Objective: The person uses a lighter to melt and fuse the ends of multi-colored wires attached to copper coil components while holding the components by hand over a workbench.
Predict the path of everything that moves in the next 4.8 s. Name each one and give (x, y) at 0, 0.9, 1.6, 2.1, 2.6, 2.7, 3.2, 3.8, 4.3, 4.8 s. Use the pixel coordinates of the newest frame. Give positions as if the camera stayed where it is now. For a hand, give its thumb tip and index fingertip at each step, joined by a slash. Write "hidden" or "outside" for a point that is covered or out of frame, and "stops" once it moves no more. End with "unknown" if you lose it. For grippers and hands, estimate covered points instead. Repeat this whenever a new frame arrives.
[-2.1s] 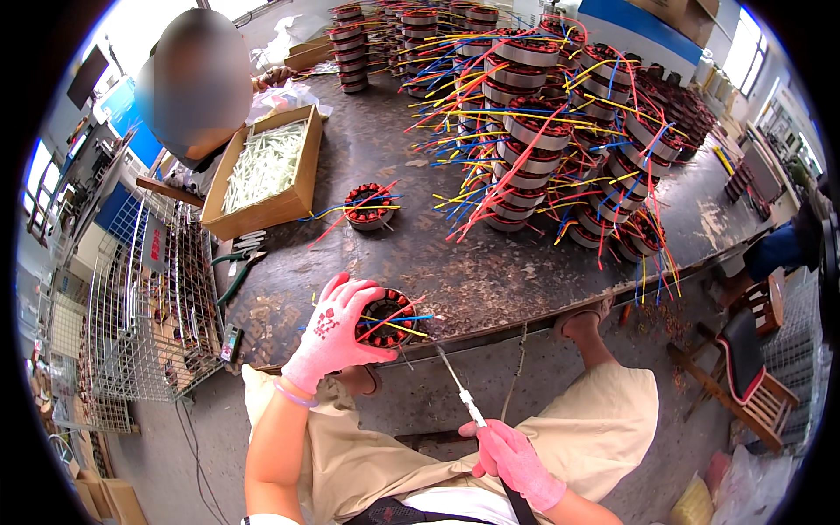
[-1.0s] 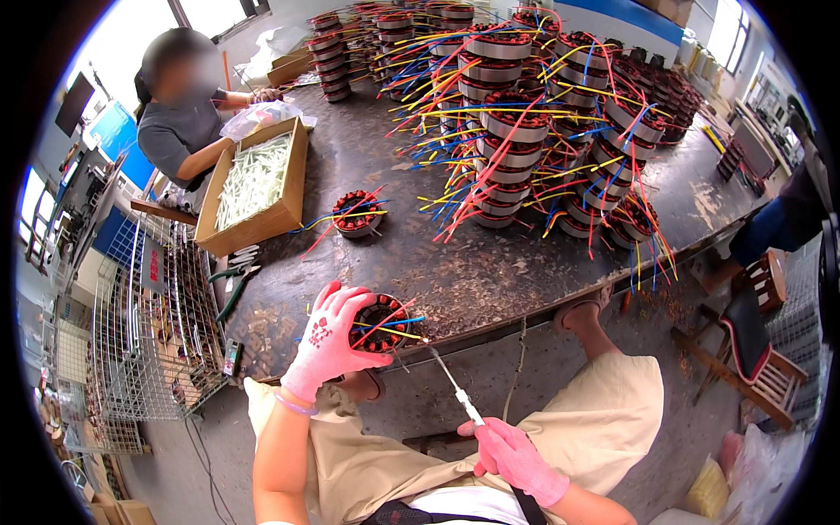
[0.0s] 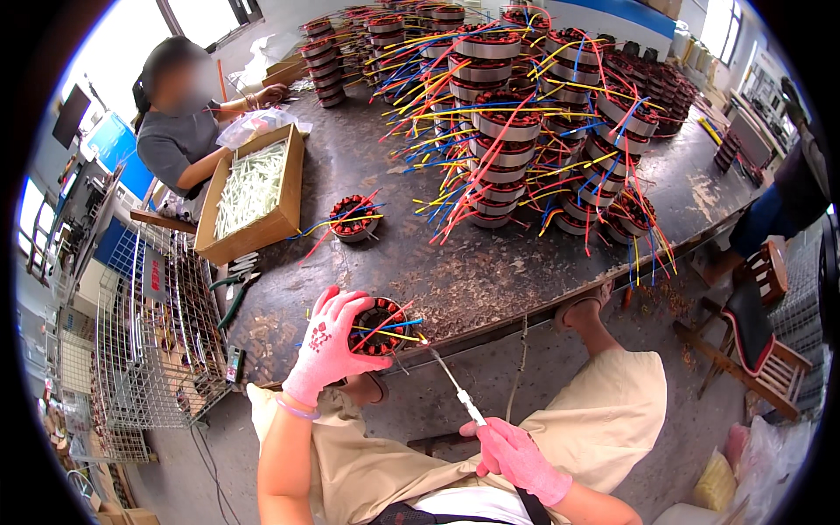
copper coil stator with colored wires: (374, 327) (369, 354) (327, 217) (346, 205) stops
long-nozzle torch lighter: (470, 406) (547, 392) (543, 386) (550, 379) (548, 381) (548, 382) (548, 385) (551, 382) (548, 385) (560, 386)
left hand: (383, 362)/(370, 301) (390, 406)/(368, 310) (342, 244)/(315, 191) (361, 228)/(338, 183) (363, 226)/(342, 188) (359, 224)/(341, 189) (358, 219)/(342, 190) (357, 225)/(343, 186) (358, 223)/(349, 192) (366, 159)/(355, 132)
right hand: (483, 430)/(463, 434) (560, 411)/(529, 411) (558, 405)/(527, 410) (564, 402)/(535, 403) (561, 404)/(532, 403) (560, 405)/(531, 404) (561, 407)/(530, 407) (565, 406)/(533, 406) (562, 409)/(531, 409) (573, 408)/(542, 406)

